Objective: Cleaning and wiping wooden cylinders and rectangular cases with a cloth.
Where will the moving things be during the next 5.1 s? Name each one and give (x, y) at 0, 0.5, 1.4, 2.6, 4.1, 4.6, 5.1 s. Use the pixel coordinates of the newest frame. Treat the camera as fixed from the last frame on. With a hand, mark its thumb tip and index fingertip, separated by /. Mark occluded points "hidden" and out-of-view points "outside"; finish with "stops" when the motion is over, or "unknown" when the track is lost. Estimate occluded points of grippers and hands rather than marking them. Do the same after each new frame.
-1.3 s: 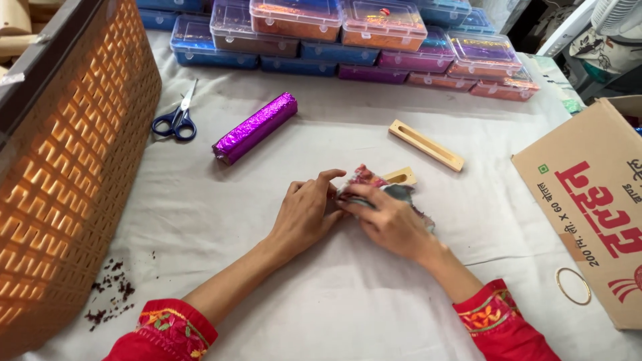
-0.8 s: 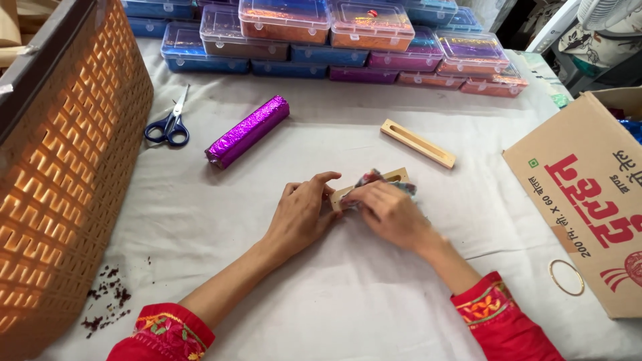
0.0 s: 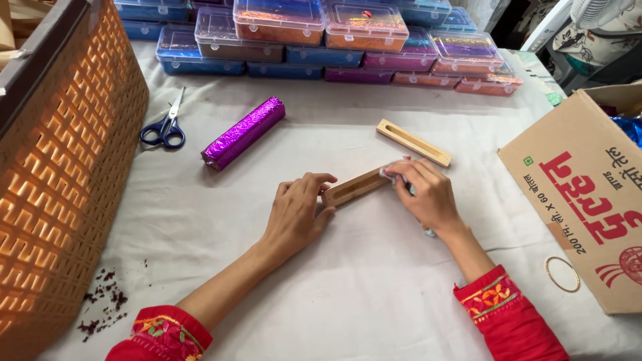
floral patterned cloth: (409, 187) (397, 177) (374, 183) (370, 189) (520, 178) (504, 175) (504, 175)
grooved wooden case half: (362, 185) (359, 191) (372, 185) (343, 191) (361, 187) stops
grooved wooden case half: (413, 142) (413, 142) (413, 142) (413, 142) (413, 142) (403, 154) (399, 146)
left hand: (332, 210)/(331, 180) (335, 207)/(331, 185) (337, 212)/(327, 195) (323, 197)/(331, 191) (329, 202)/(321, 173) (327, 202)/(320, 173) (328, 202)/(318, 169)
right hand: (396, 179)/(390, 173) (390, 185)/(380, 171) (367, 204)/(351, 189) (376, 195)/(355, 181) (475, 158)/(483, 136) (428, 160)/(423, 145) (414, 163)/(418, 144)

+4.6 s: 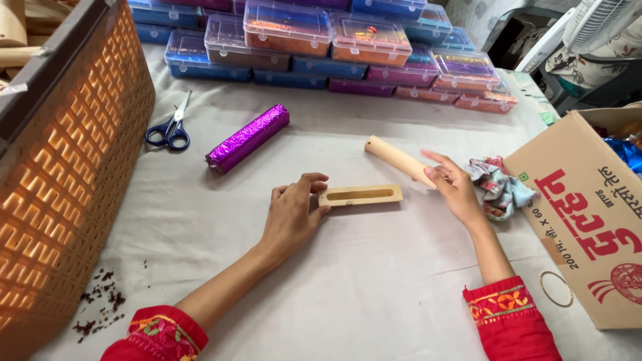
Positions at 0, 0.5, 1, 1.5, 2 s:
grooved wooden case half: (403, 162) (400, 154) (363, 189) stops
right hand: (427, 169)/(422, 154) (413, 172)/(418, 154) (376, 210)/(375, 175) (380, 209)/(381, 174) (369, 205)/(367, 195)

